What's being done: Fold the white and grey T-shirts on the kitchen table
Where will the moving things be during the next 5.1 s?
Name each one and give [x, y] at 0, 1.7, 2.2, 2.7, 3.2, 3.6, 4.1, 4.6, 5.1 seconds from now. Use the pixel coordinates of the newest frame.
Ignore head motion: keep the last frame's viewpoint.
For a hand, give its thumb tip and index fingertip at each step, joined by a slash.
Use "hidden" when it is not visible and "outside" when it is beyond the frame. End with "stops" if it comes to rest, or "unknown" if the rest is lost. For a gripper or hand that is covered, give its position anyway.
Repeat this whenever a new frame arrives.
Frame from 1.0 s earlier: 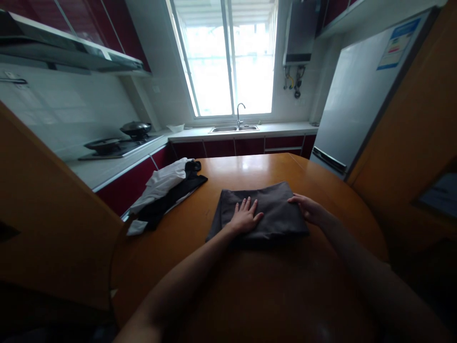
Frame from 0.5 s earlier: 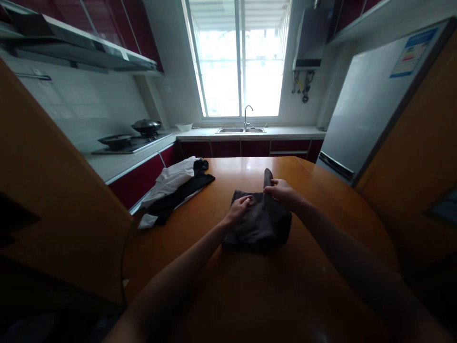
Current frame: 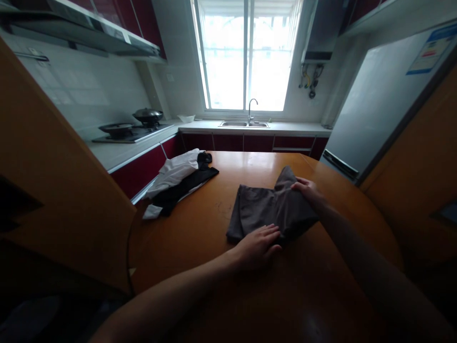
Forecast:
grey T-shirt: [270, 210] [266, 220] [259, 217] [259, 215] [262, 204] stops
left hand: [281, 251]/[284, 235] [244, 219]/[235, 220] [239, 227]/[242, 215] [242, 193]/[246, 189] [252, 195]/[250, 186] [251, 195]/[250, 186] [248, 200]/[251, 191] [251, 193]/[251, 186] [244, 186]/[246, 184]

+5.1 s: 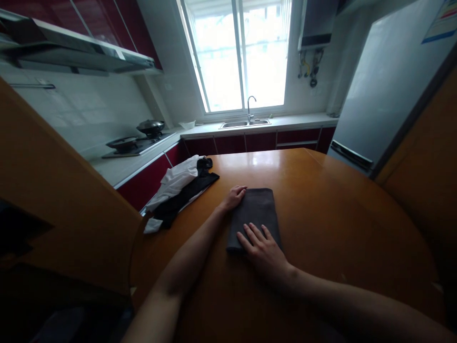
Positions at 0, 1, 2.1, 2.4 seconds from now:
grey T-shirt: [254, 217] [265, 228] [279, 224] [273, 229]
left hand: [245, 191]/[248, 188] [256, 202]/[258, 194] [265, 208]/[267, 200] [253, 216]/[256, 206]
right hand: [247, 251]/[237, 235] [264, 231]/[265, 214] [281, 216]/[276, 210] [283, 216]/[282, 209]

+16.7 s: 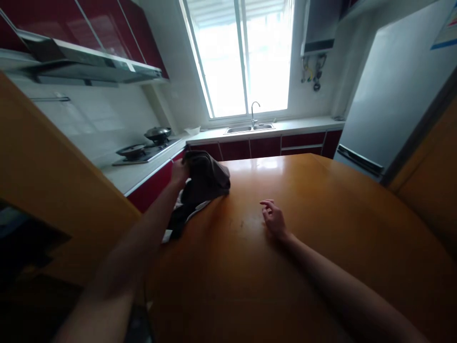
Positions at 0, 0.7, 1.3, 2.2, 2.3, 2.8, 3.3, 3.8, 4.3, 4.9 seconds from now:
grey T-shirt: [206, 176] [199, 188] [217, 190] [245, 193] [250, 192] [263, 199] [261, 212] [256, 221] [258, 218] [277, 212]
left hand: [189, 157]/[191, 163] [211, 203]/[212, 193] unknown
right hand: [263, 209]/[259, 205] [263, 214]/[258, 212] [257, 213]/[258, 200] [293, 187]/[291, 186] [303, 178]/[301, 178] [333, 154]/[336, 156] [331, 183]/[331, 184] [248, 210]/[241, 195] [268, 192]/[264, 192] [341, 200]/[337, 199]

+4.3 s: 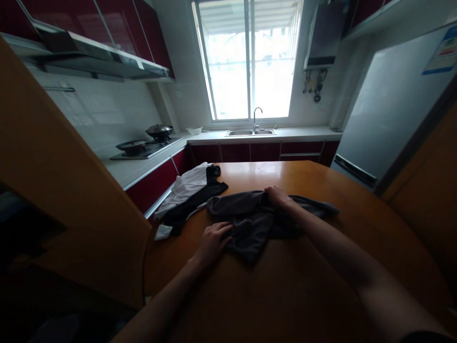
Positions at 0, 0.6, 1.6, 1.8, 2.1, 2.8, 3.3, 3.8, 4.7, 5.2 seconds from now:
grey T-shirt: [258, 219] [277, 215] [273, 217] [273, 215] [273, 219] [268, 224] stops
left hand: [231, 237]/[234, 227] [222, 207]/[226, 202] [237, 203]/[237, 200] unknown
right hand: [269, 195]/[265, 195] [338, 207]/[335, 206] [300, 194]/[299, 196] [309, 185]/[307, 188] [302, 198]/[303, 200] [296, 212]/[298, 212] stops

